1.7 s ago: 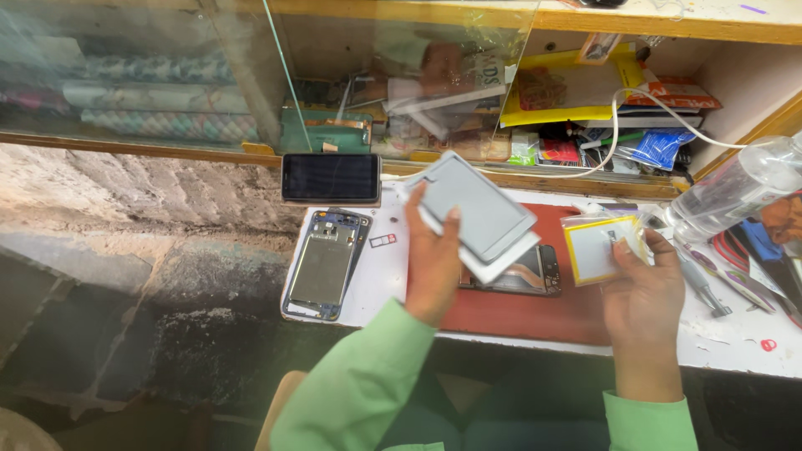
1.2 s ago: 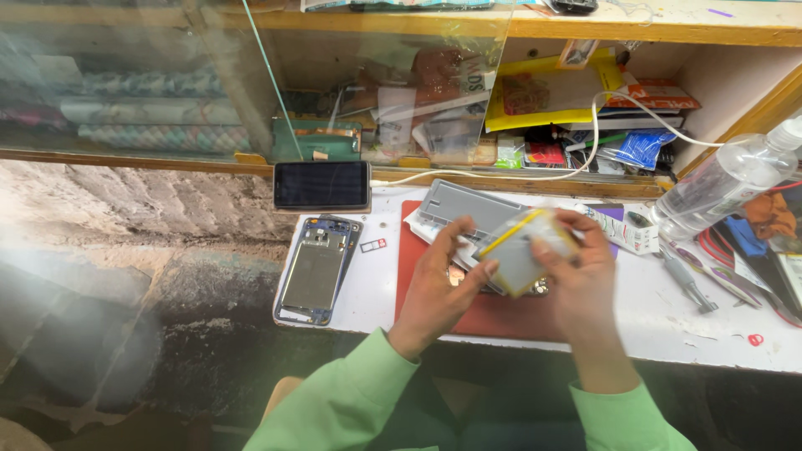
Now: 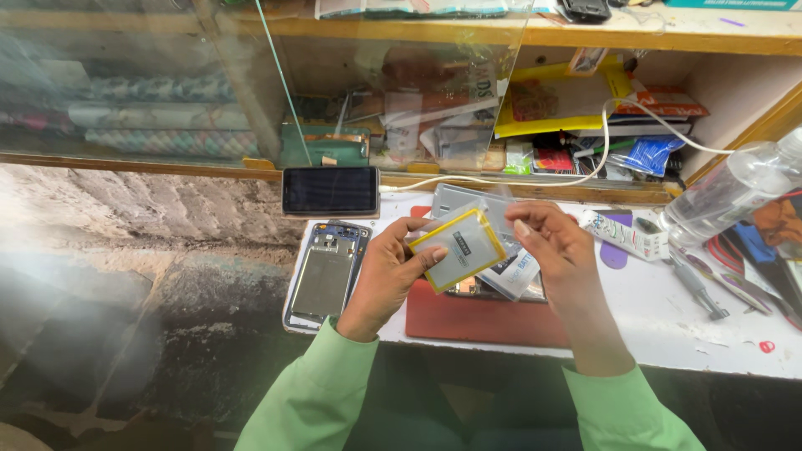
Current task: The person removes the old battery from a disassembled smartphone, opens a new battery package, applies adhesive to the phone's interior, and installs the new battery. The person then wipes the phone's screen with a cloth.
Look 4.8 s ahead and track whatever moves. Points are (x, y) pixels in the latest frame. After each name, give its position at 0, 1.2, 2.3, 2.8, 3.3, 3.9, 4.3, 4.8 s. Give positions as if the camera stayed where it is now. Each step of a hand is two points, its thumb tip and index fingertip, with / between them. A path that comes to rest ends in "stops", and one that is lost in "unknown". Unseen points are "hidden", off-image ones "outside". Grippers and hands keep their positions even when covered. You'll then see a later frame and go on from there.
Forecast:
yellow-edged phone battery: (457, 249) (510, 252) (767, 261) (483, 296) (487, 295) (475, 288) stops
clear plastic sleeve: (481, 234) (453, 206) hidden hidden hidden hidden hidden hidden
left hand: (441, 251)/(440, 229) (429, 238)/(422, 236) (436, 243)/(433, 236) (472, 277)/(471, 259) (468, 278)/(464, 267) (451, 257)/(465, 255) (461, 267)/(464, 258) (462, 270)/(462, 264)
right hand: (523, 231)/(513, 219) (545, 239)/(536, 234) (738, 266)/(739, 254) (494, 288)/(494, 267) (507, 302)/(478, 276) (458, 314)/(489, 263) stops

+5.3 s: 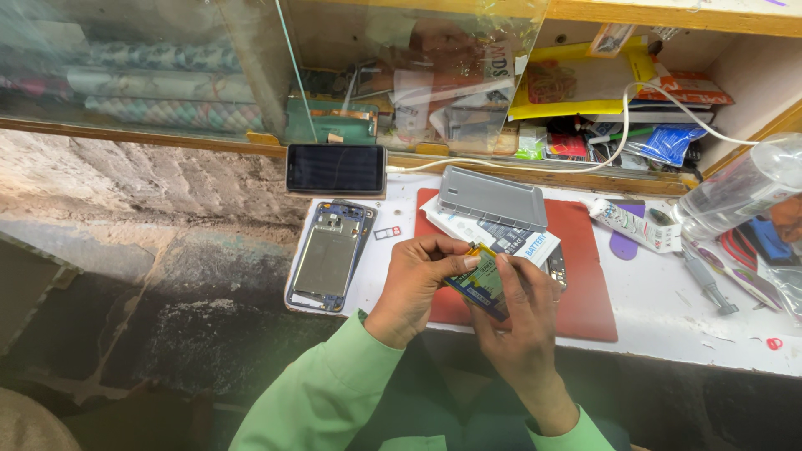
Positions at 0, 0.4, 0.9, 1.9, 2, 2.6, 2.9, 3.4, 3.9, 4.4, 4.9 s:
yellow-edged phone battery: (485, 281) (570, 249) (529, 240) (525, 255) (526, 253) (532, 244) (583, 230) (605, 229) (584, 253) (603, 322) (599, 301)
gray hinged plastic case: (493, 198) (493, 198) (488, 194) (471, 208) (474, 206) (479, 211) (491, 208) (502, 219) (514, 229) (572, 296) (704, 286)
white battery box: (499, 234) (500, 240) (481, 236) (505, 228) (506, 228) (517, 226) (522, 229) (505, 251) (516, 269) (628, 255) (710, 245)
left hand: (472, 259)/(472, 250) (454, 245)/(444, 218) (446, 236)/(430, 206) (425, 222)/(427, 210) (435, 220)/(430, 212) (491, 229)/(432, 201) (525, 257)/(464, 186) (463, 250)/(505, 172) (465, 269)/(512, 184) (542, 330)/(597, 253) (469, 282)/(463, 200)
right hand: (471, 299)/(502, 256) (541, 285)/(574, 221) (525, 279)/(527, 219) (508, 282)/(536, 226) (508, 282)/(535, 228) (520, 281)/(543, 223) (553, 263)/(586, 215) (569, 257)/(610, 216) (539, 265)/(596, 223) (583, 354)/(602, 283) unknown

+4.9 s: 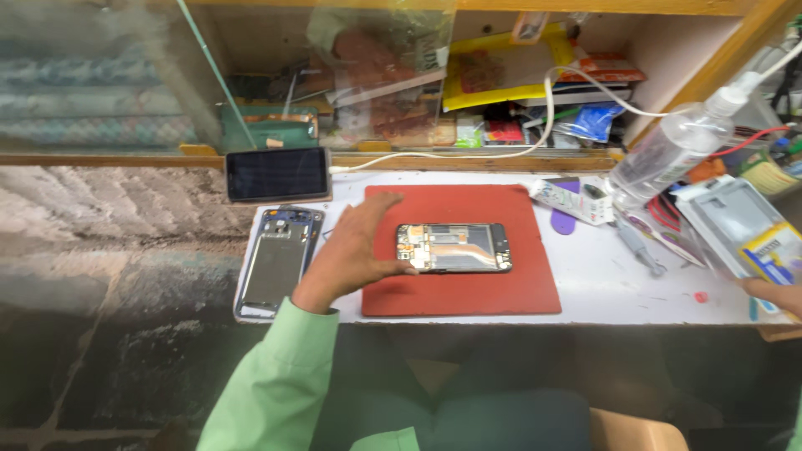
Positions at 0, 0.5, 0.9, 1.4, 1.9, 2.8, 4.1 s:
yellow-edged phone battery: (533, 276) (529, 258) (526, 245) (533, 260) (498, 232) (488, 216) (542, 234)
gray hinged plastic case: (631, 251) (702, 238) (676, 263) stops
white battery box: (636, 212) (691, 199) (677, 199) stops
left hand: (414, 274)/(401, 194) (419, 280)/(407, 215) (420, 281)/(406, 221) (422, 285)/(407, 222) (421, 282)/(408, 221) (417, 279)/(408, 217) (478, 295)/(475, 243)

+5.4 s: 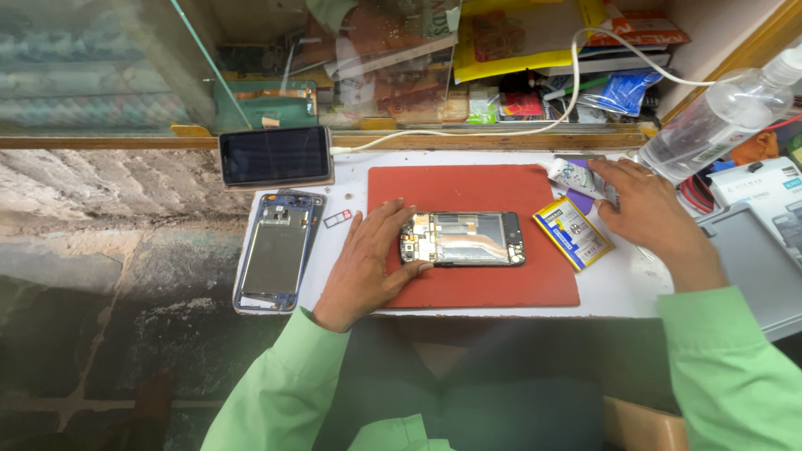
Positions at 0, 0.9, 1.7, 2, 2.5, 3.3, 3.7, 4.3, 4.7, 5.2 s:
white glue tube: (585, 180) (528, 295) (516, 310) (514, 300) (558, 231) (540, 227) (540, 227) (509, 253) (496, 257) (494, 249)
small white glue cap: (544, 163) (460, 299) (450, 309) (446, 297) (375, 234) (378, 234) (378, 234) (377, 235) (378, 234) (407, 232)
left hand: (426, 265)/(410, 208) (464, 313)/(467, 294) (459, 305)/(442, 303) (441, 263)/(426, 324) (356, 213)/(370, 259) (357, 216)/(373, 262) (358, 216)/(373, 262) (356, 216)/(374, 260) (357, 217)/(375, 258) (414, 260)/(420, 264)
right hand: (602, 202)/(598, 160) (547, 324)/(561, 259) (553, 325)/(550, 298) (557, 310)/(560, 287) (581, 235)/(594, 223) (560, 230)/(565, 213) (563, 231)/(566, 213) (534, 259)/(542, 239) (526, 262)/(519, 241) (510, 267)/(508, 249)

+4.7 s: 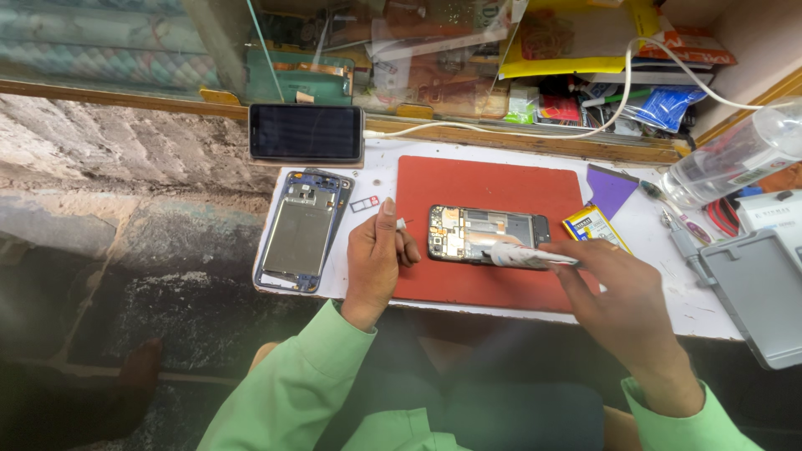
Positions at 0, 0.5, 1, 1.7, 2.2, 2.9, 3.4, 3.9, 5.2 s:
white glue tube: (529, 257) (524, 249) (449, 296) (458, 313) (461, 317) (461, 322) (460, 322) (459, 322) (455, 319)
small white glue cap: (401, 224) (435, 225) (496, 243) (585, 269) (518, 258) (518, 260) (521, 261) (522, 262) (510, 261)
left hand: (384, 205)/(397, 248) (447, 253)/(449, 258) (449, 254)/(462, 267) (483, 281)/(493, 251) (491, 295)/(506, 265) (490, 298)/(507, 269) (489, 299)/(507, 271) (490, 301)/(507, 273) (486, 298)/(499, 277)
right hand: (555, 264)/(550, 243) (536, 269)/(534, 250) (480, 299)/(500, 260) (584, 275)/(600, 257) (537, 271)/(539, 255) (534, 270)/(532, 255) (535, 271)/(532, 259) (536, 272)/(533, 257) (513, 265)/(513, 258)

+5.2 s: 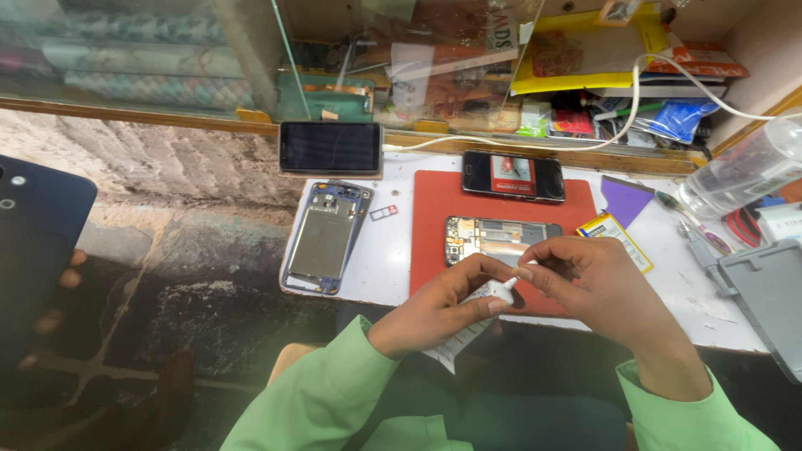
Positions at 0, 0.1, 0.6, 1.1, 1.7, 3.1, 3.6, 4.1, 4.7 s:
white glue tube: (469, 323) (469, 319) (482, 304) (486, 304) (432, 271) (409, 248) stops
small white glue cap: (524, 269) (519, 273) (522, 270) (524, 269) (441, 210) (387, 202) stops
black smartphone with red screen: (513, 175) (513, 175) (513, 175) (513, 175) (513, 175) (513, 175) (509, 173) (504, 175) (537, 189)
left hand: (499, 303)/(512, 284) (499, 304)/(506, 278) (503, 316)/(514, 263) (502, 324)/(521, 258) (444, 237)/(433, 194) (392, 208)/(392, 189) stops
right hand: (526, 273)/(526, 266) (518, 274)/(521, 273) (514, 288)/(506, 271) (524, 286)/(513, 281) (522, 209)/(529, 183) (485, 196)/(484, 158) (521, 207)/(540, 149) (521, 211)/(533, 154) (551, 230)/(572, 168)

